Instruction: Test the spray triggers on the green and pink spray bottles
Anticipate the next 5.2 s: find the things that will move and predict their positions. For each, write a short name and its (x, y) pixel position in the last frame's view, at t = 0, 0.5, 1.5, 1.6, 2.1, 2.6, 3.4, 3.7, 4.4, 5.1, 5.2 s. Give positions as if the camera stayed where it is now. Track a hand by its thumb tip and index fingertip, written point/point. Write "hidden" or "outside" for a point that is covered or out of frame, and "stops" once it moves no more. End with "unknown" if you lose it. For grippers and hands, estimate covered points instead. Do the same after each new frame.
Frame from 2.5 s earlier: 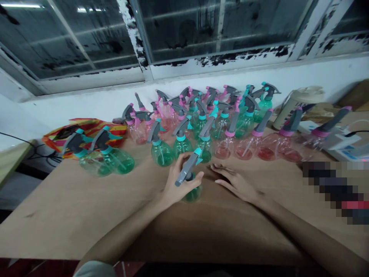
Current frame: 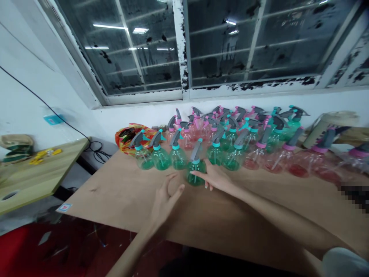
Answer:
green spray bottle: (195, 167) (215, 200) (230, 176) (229, 176) (233, 172) stops
left hand: (182, 186)/(177, 174) (227, 187)/(226, 173) (237, 165)/(239, 163) (237, 166)/(238, 160) (240, 164)/(242, 158) (239, 162)/(240, 164) (240, 163)/(242, 160) (239, 164)/(241, 165) (239, 165)/(244, 160) (240, 162)/(241, 161) (239, 162)/(241, 158)
right hand: (193, 172)/(199, 164) (214, 216)/(220, 196) (244, 188)/(239, 175) (244, 187)/(239, 174) (246, 187)/(240, 173) stops

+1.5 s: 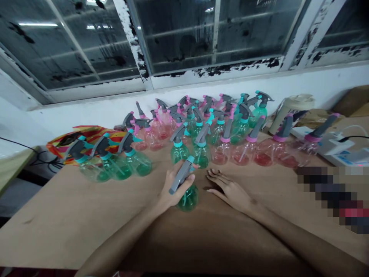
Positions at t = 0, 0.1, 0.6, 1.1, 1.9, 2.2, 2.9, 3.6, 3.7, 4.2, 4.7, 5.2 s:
green spray bottle: (186, 189) (186, 188) (190, 183) (189, 185) (189, 185) (187, 187) (190, 185) stops
left hand: (194, 175)/(197, 171) (194, 175)/(197, 167) (198, 172)/(201, 164) (196, 171)/(198, 172) (196, 172)/(200, 167) (195, 174)/(198, 173) (196, 174)/(202, 167) (196, 171)/(199, 169) (196, 170)/(199, 164) (197, 172)/(200, 164) (196, 171)/(198, 173) (201, 174)/(202, 162)

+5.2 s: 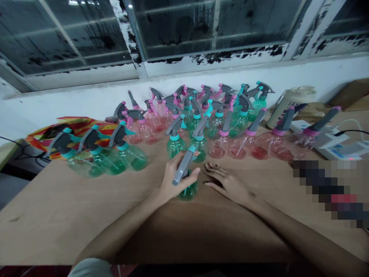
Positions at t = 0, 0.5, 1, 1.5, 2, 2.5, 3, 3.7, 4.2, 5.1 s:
green spray bottle: (187, 178) (185, 177) (152, 166) (154, 151) stops
green spray bottle: (176, 143) (176, 143) (176, 143) (176, 143) (176, 143) (177, 146) (177, 153) (180, 198) (182, 200) (180, 196)
left hand: (198, 169)/(198, 157) (194, 182)/(188, 165) (158, 166)/(149, 161) (160, 150)/(142, 139) (150, 180)/(133, 164) (131, 212)/(125, 200) (136, 220)/(134, 207) (188, 190)/(187, 190) (192, 195)/(187, 186) (186, 186)/(195, 166)
right hand: (208, 185)/(203, 172) (209, 185)/(204, 173) (209, 186)/(204, 177) (189, 164)/(191, 151) (169, 154)/(180, 140) (169, 153)/(180, 138) (169, 160)/(180, 144) (183, 218)/(187, 196) (183, 221)/(179, 189) (217, 183)/(213, 170)

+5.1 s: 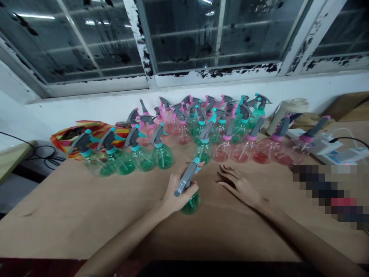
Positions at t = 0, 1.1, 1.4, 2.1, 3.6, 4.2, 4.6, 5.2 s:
green spray bottle: (189, 192) (192, 187) (193, 185) (195, 184) (195, 185) (194, 184) stops
left hand: (195, 182)/(203, 164) (199, 180)/(205, 166) (202, 179)/(212, 164) (201, 179)/(211, 169) (200, 179)/(209, 170) (199, 179)/(208, 173) (201, 176)/(208, 165) (199, 176)/(206, 169)

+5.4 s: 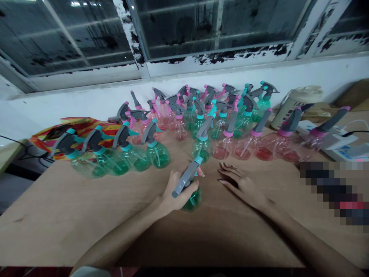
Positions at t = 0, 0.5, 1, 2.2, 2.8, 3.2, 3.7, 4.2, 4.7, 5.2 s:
green spray bottle: (190, 189) (192, 186) (190, 186) (180, 147) stops
green spray bottle: (201, 143) (201, 143) (201, 143) (203, 144) (205, 153) (200, 195) (197, 207) (203, 192) (203, 188) (203, 189)
left hand: (197, 180)/(204, 176) (201, 182)/(194, 161) (192, 182)/(186, 178) (182, 141)/(178, 138) (170, 185)/(164, 167) (207, 203)/(197, 167) (213, 194)/(216, 180) (214, 180)/(218, 166) (213, 178)/(217, 173) (213, 178)/(218, 170)
right hand: (223, 182)/(218, 171) (223, 183)/(218, 170) (224, 183)/(219, 171) (200, 153)/(209, 136) (199, 160)/(212, 145) (197, 202)/(208, 181) (202, 215)/(208, 188) (218, 184)/(214, 172) (217, 182)/(211, 170) (217, 183)/(211, 170)

